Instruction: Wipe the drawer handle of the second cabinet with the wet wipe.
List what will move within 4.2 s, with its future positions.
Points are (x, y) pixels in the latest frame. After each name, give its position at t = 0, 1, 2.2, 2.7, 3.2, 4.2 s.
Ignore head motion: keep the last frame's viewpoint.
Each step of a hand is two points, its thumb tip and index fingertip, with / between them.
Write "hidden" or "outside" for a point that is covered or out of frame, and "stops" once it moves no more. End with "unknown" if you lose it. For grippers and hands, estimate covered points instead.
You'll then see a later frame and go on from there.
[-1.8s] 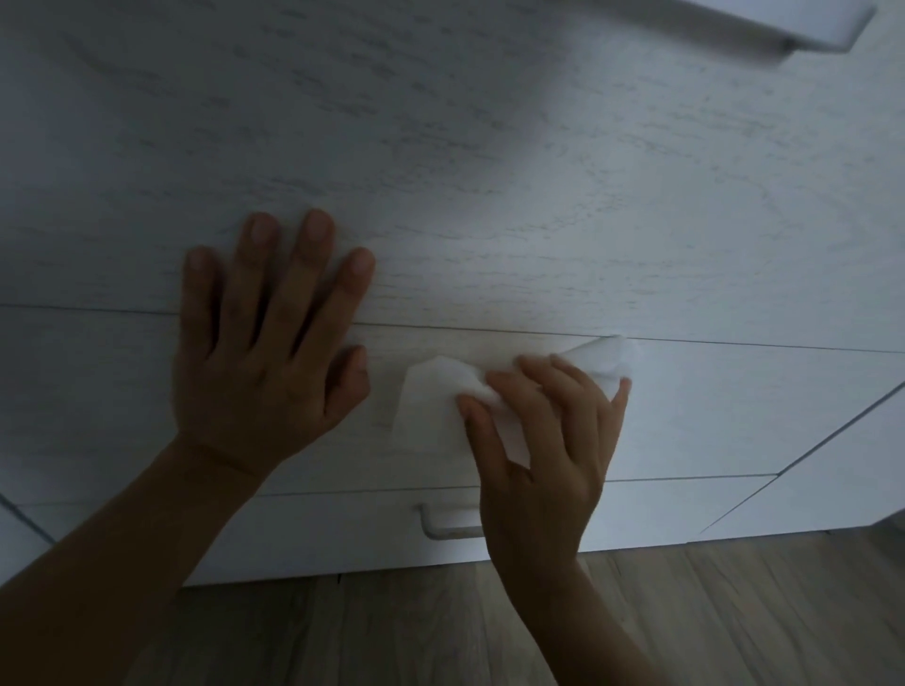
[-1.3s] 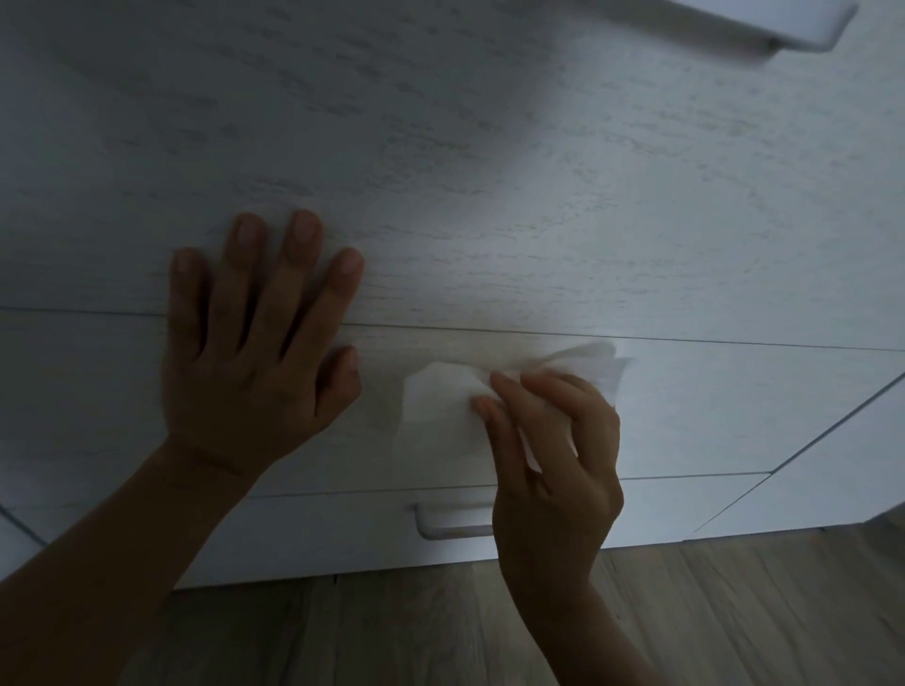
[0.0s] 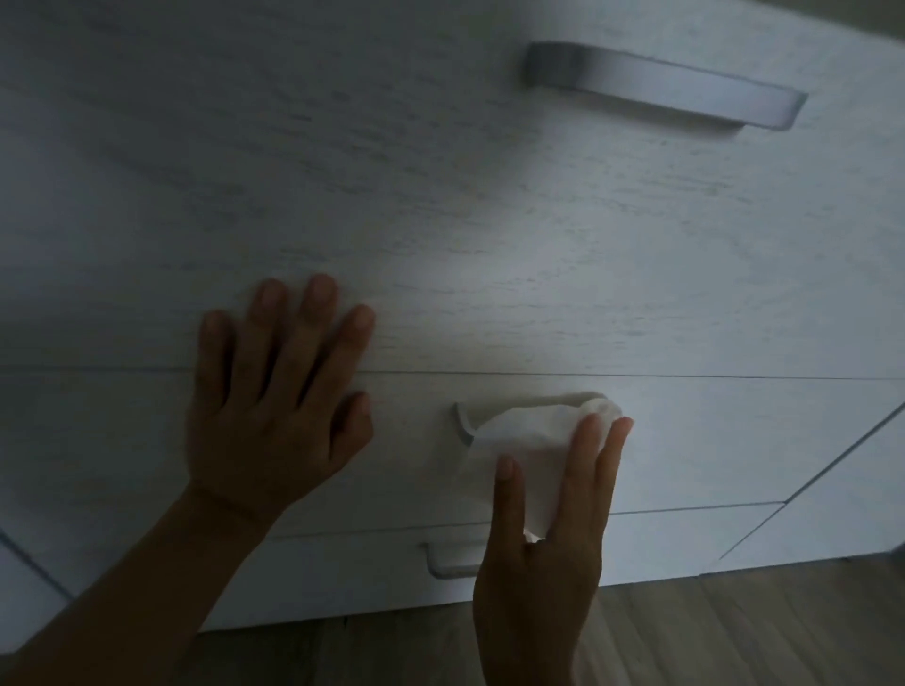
white wet wipe: (534, 438) (538, 429) (502, 445) (510, 455) (483, 428) (749, 470)
right hand: (507, 470)/(597, 415) (545, 457)/(614, 401) (454, 500)/(531, 429) (516, 467)/(535, 417) (498, 431)/(503, 406) outside

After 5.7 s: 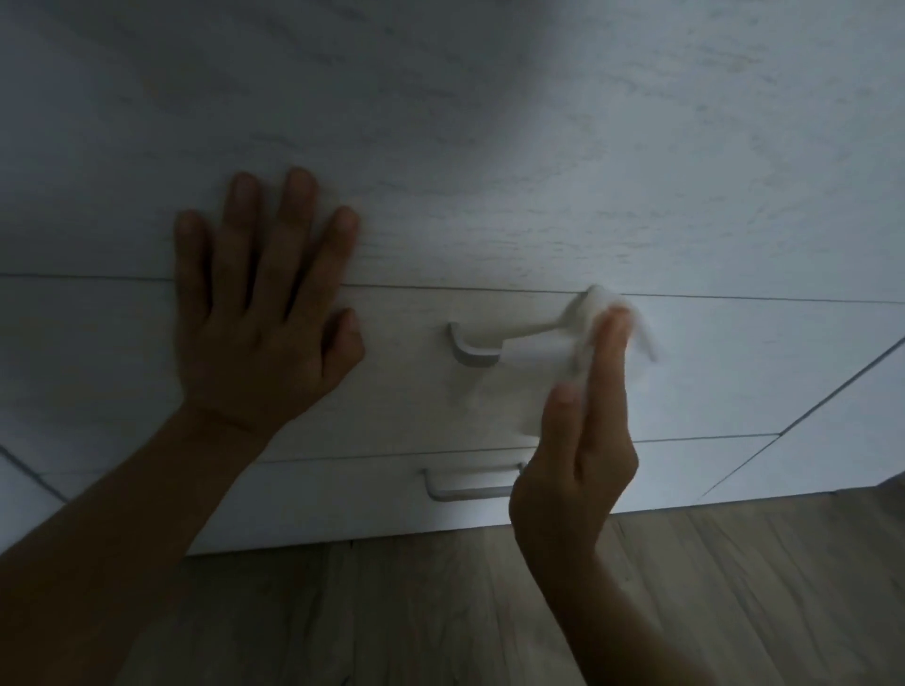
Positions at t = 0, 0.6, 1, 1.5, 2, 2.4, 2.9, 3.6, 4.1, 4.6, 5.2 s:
white wet wipe: (552, 365) (510, 344) (512, 369) (535, 335) (509, 327) (520, 323) (514, 347) (544, 355) (532, 363) (540, 354) (537, 364)
right hand: (569, 383)/(613, 316) (468, 425)/(523, 337) (522, 376)/(549, 335) (512, 355)/(532, 333) (482, 349)/(489, 334) (465, 354)/(498, 342) (473, 348)/(519, 346) (575, 366)/(604, 311) (572, 350)/(612, 304) (554, 375)/(597, 321) (570, 363)/(623, 317)

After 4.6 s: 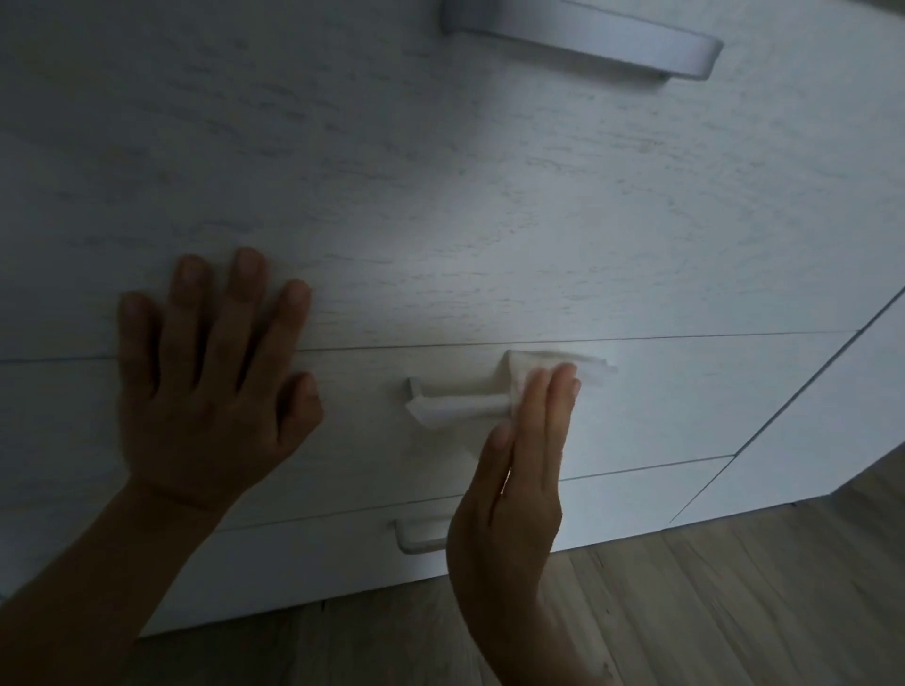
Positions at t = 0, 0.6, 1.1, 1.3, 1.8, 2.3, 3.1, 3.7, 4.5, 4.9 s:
white wet wipe: (498, 403) (495, 414) (503, 421) (529, 414) (508, 382) (446, 432) (475, 382) (504, 379) (508, 379) (499, 377)
right hand: (512, 424)/(549, 368) (525, 413)/(573, 364) (525, 456)/(560, 407) (565, 451)/(581, 421) (472, 422)/(503, 380) (405, 389)/(417, 396) (407, 400)/(423, 387) (410, 389)/(430, 402) (406, 400)/(418, 382) (463, 404)/(469, 381)

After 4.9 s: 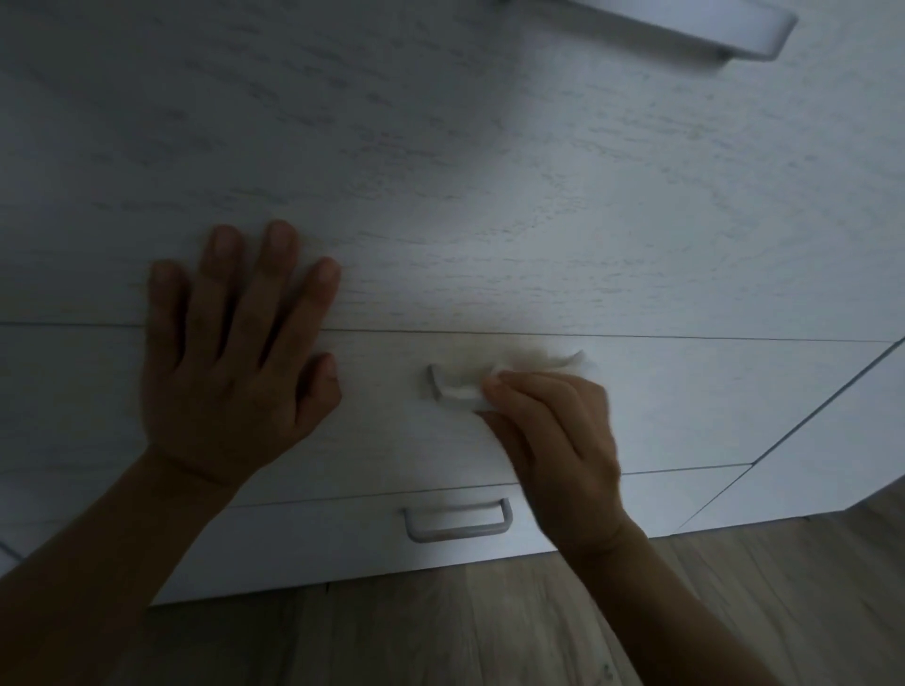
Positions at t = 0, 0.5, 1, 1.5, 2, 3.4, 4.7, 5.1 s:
white wet wipe: (523, 368) (515, 396) (534, 405) (539, 395) (545, 394) (465, 391) (477, 392) (462, 440)
right hand: (484, 394)/(493, 371) (533, 395)/(541, 361) (563, 402)/(572, 379) (571, 403)/(571, 363) (578, 393)/(588, 373) (461, 402)/(502, 400) (494, 397)/(508, 354) (491, 355)/(504, 363)

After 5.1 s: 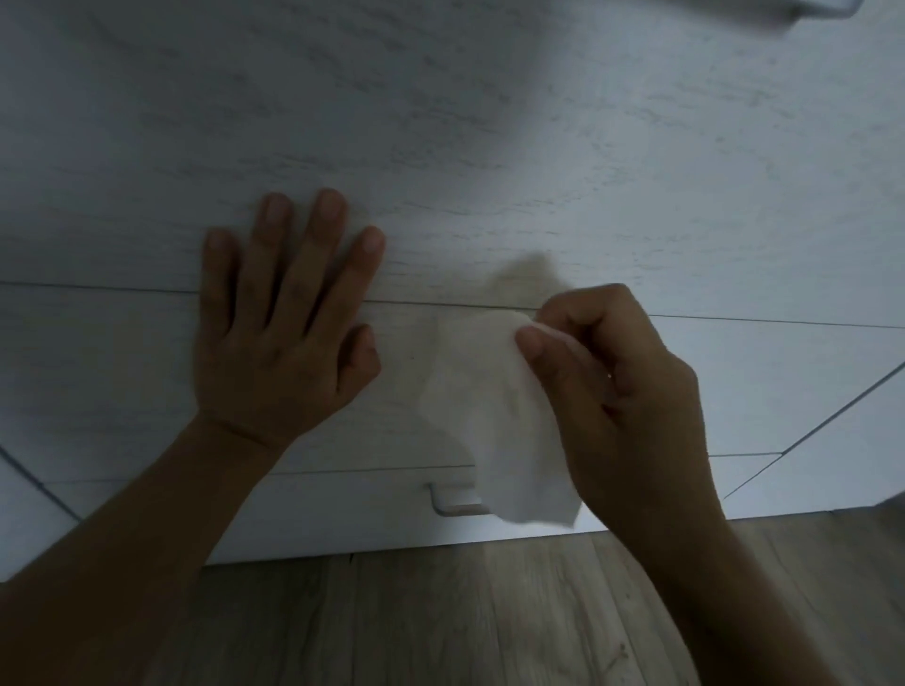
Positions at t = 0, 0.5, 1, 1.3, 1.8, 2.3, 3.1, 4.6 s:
white wet wipe: (502, 410) (505, 368) (514, 385) (512, 395) (607, 366) (513, 379) (576, 412) (443, 498)
left hand: (364, 309)/(360, 211) (362, 310)/(358, 212) (359, 308)/(358, 214) (362, 309)/(358, 215) (360, 305)/(356, 209) (360, 308)/(356, 211) (352, 315)/(366, 230) (361, 438)/(353, 384)
right hand: (532, 327)/(547, 334) (503, 379)/(540, 326) (477, 367)/(513, 353) (483, 355)/(501, 359) (488, 319)/(495, 361) (487, 363)/(517, 344) (618, 407)/(607, 376) (448, 522)/(457, 483)

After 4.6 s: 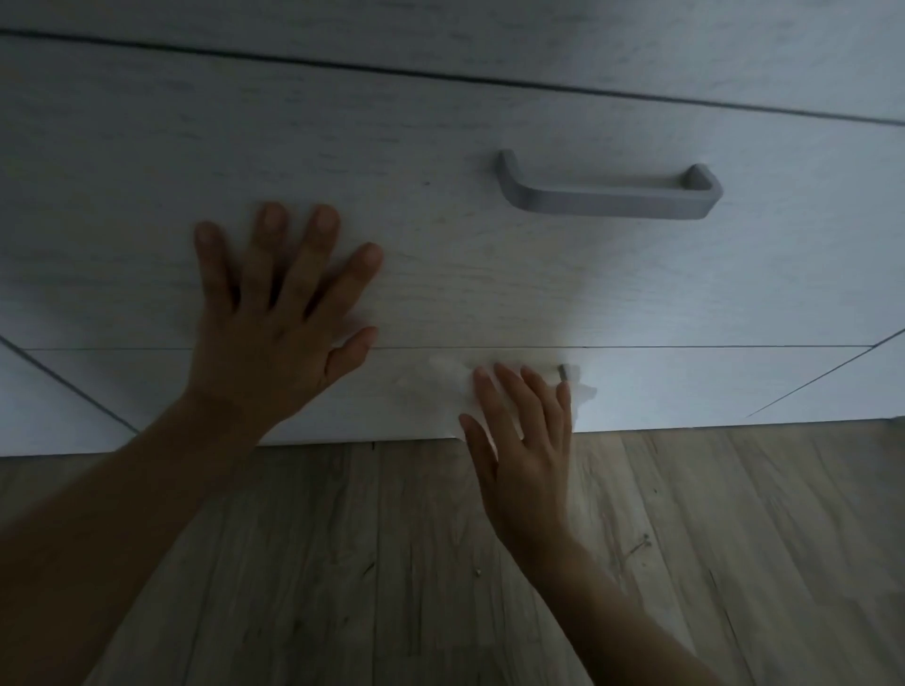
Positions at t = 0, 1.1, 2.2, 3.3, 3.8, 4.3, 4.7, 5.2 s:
white wet wipe: (467, 382) (517, 382) (502, 385) (517, 399) (560, 390) (549, 392) (559, 394) (552, 392)
right hand: (473, 407)/(484, 367) (506, 404)/(507, 371) (444, 386)/(524, 359) (488, 388)/(536, 378) (455, 390)/(464, 379) (459, 385)/(462, 373) (454, 381)/(463, 373) (451, 368)/(460, 381)

